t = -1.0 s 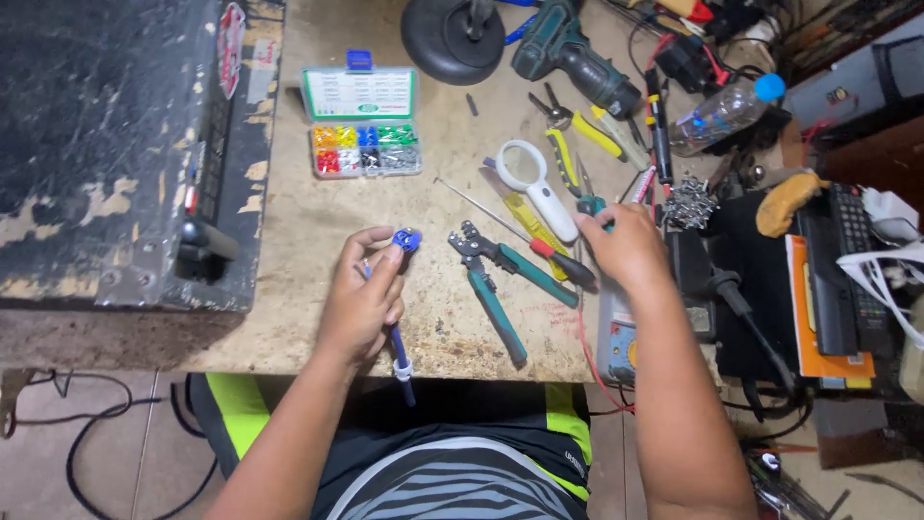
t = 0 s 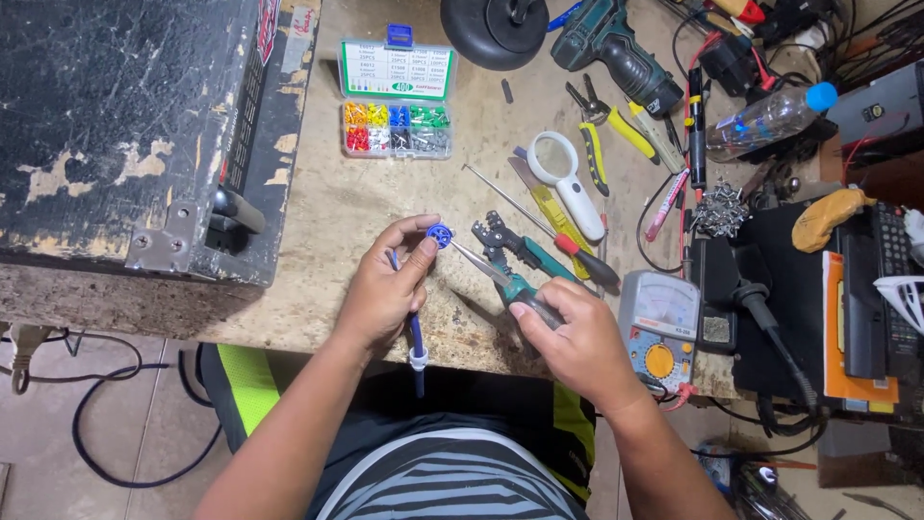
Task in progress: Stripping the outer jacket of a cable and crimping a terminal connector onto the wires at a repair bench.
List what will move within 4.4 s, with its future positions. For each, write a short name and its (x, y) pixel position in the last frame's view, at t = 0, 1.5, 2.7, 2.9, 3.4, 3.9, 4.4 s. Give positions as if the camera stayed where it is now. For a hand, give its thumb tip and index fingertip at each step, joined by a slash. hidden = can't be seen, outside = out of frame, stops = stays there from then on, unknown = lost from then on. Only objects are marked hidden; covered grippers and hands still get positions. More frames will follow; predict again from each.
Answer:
green-handled needle-nose pliers: (513, 286) (524, 281) (525, 283) (525, 283) (520, 286) (534, 263) hidden
right hand: (517, 304)/(538, 319) (524, 303)/(552, 311) (525, 303)/(555, 308) (528, 303)/(556, 307) (523, 304)/(552, 312) (530, 287)/(556, 293) (461, 275)/(478, 233)

